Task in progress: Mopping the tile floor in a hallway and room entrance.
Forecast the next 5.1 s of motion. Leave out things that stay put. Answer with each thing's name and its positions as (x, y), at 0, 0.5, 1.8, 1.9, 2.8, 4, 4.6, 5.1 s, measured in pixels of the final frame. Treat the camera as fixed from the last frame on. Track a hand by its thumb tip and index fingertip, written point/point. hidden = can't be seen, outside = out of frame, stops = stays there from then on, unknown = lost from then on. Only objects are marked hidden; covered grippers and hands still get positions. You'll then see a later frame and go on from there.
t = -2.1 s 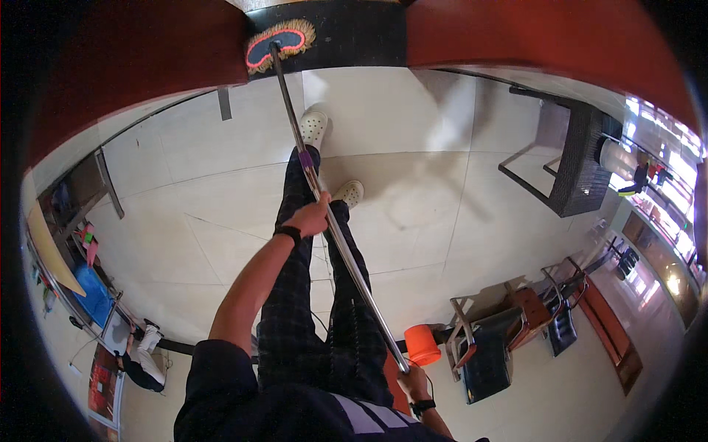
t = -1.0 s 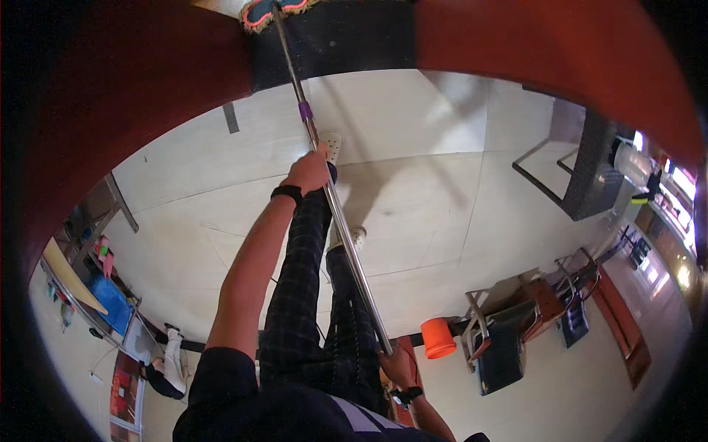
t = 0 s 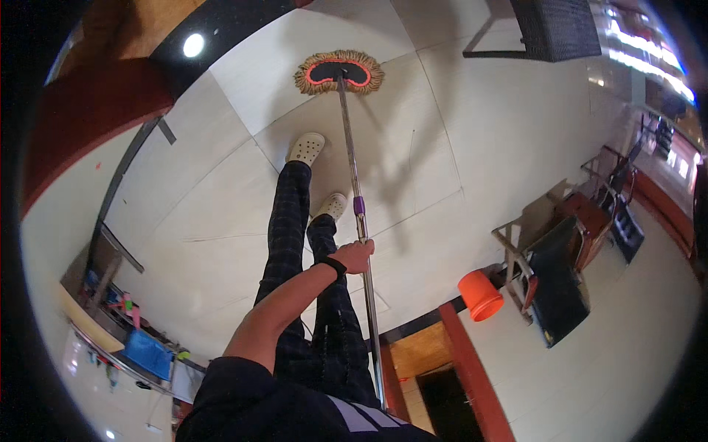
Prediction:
flat mop with metal pole and orange-trimmed head: (358, 206) (389, 115) (391, 148) (387, 165) (418, 110) (396, 172) (408, 158) (421, 222)
left hand: (363, 263)/(366, 251) (371, 170)/(384, 158) (401, 218)/(409, 206) (395, 229)/(404, 217) (436, 184)/(440, 171) (404, 230)/(408, 220) (416, 229)/(422, 220) (418, 282)/(421, 276)
right hand: (379, 403)/(381, 406) (314, 356)/(317, 367) (368, 368)/(369, 370) (372, 376)/(373, 379) (391, 352)/(391, 356) (370, 387)/(371, 392) (382, 376)/(382, 378) (370, 402)/(368, 403)

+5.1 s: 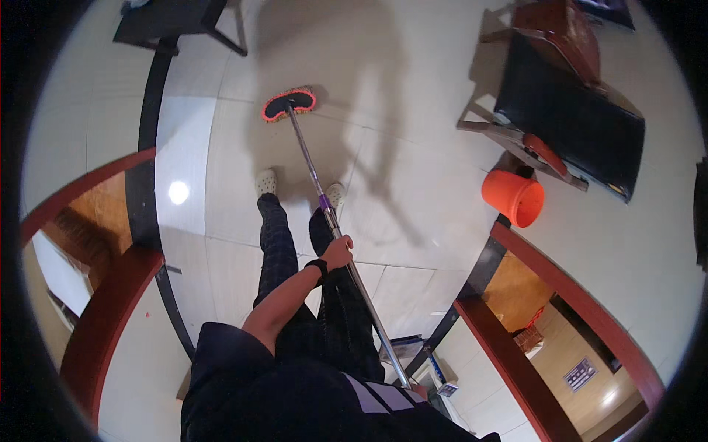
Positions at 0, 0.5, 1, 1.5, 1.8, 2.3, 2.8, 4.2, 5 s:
flat mop with metal pole and orange-trimmed head: (324, 202) (378, 146) (399, 43) outside outside outside outside outside outside
left hand: (356, 257)/(354, 248) (393, 195)/(399, 186) (421, 82)/(422, 80) outside outside outside outside outside unknown
right hand: (400, 391)/(404, 392) (412, 368)/(421, 368) (497, 278)/(501, 282) (558, 107)/(563, 118) (543, 3)/(550, 10) outside outside unknown

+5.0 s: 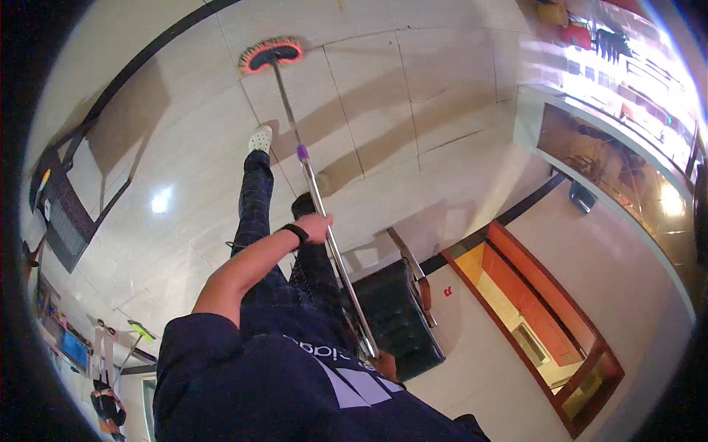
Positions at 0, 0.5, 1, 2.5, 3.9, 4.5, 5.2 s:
flat mop with metal pole and orange-trimmed head: (302, 152) (323, 81) (358, 141) (385, 70) (419, 61) (435, 98) (457, 40)
left hand: (326, 234)/(326, 224) (347, 185)/(354, 170) (377, 223)/(375, 215) (394, 133)/(396, 123) (442, 122)/(442, 112) (459, 160)/(459, 151) (452, 86)/(453, 78)
right hand: (370, 362)/(375, 363) (383, 275)/(389, 277) (415, 321)/(419, 323) (440, 277)/(442, 278) (486, 253)/(489, 257) (489, 275)/(490, 279) (500, 206)/(501, 211)

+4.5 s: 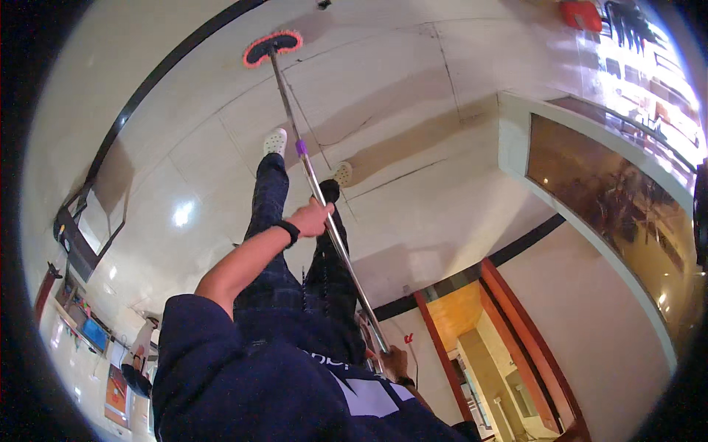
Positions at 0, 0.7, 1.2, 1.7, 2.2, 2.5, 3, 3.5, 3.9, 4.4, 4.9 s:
flat mop with metal pole and orange-trimmed head: (301, 148) (301, 68) (334, 121) (324, 58) (387, 123) (397, 58) (424, 88) (449, 13) (476, 43) (492, 19) (481, 27)
left hand: (322, 225)/(328, 212) (312, 130)/(317, 117) (353, 189)/(358, 171) (339, 119)/(342, 109) (400, 191)/(404, 179) (409, 123)/(412, 113) (447, 150)/(448, 140) (484, 92)/(484, 84) (508, 114)/(507, 106) (529, 78)/(530, 76) (521, 87)/(518, 83)
right hand: (380, 351)/(386, 353) (384, 282)/(392, 285) (410, 337)/(417, 339) (403, 278)/(409, 281) (431, 326)/(435, 330) (457, 275)/(461, 279) (482, 303)/(485, 313) (534, 220)/(535, 229) (559, 233)/(558, 242) (606, 214)/(609, 215) (598, 203)/(599, 199)

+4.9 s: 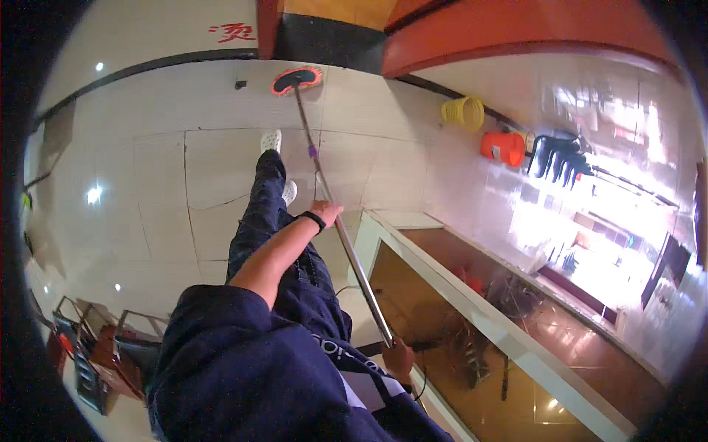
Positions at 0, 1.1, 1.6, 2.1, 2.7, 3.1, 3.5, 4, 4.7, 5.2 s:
flat mop with metal pole and orange-trimmed head: (313, 152) (131, 225) (91, 198) (65, 184) (53, 178) (53, 178) (54, 184) (45, 200) hidden hidden
left hand: (335, 217)/(336, 213) (187, 252)/(185, 234) (139, 215)/(142, 198) (103, 168)/(104, 161) (81, 147)/(84, 143) (87, 147)/(88, 143) (89, 161)/(89, 156) (65, 174)/(67, 172) (40, 181)/(41, 177) unknown
right hand: (386, 343)/(393, 340) (278, 324)/(277, 312) (185, 243)/(192, 235) (100, 186)/(109, 168) (81, 93)/(83, 87) (100, 108)/(102, 99) (95, 146)/(97, 137) (55, 174)/(57, 162) unknown

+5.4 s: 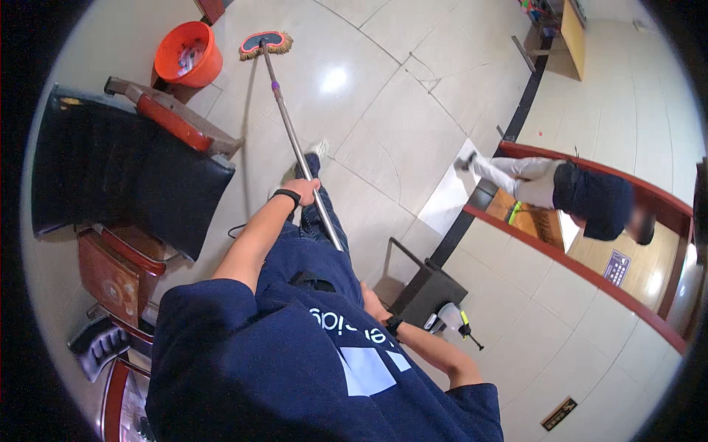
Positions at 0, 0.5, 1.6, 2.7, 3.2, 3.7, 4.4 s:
flat mop with metal pole and orange-trimmed head: (275, 86) (278, 14) outside outside outside outside outside
left hand: (311, 197)/(315, 188) (317, 112)/(319, 105) outside outside outside outside outside
right hand: (346, 301)/(355, 286) (369, 212)/(375, 199) (408, 12)/(409, 8) outside outside outside (444, 9)/(443, 12)

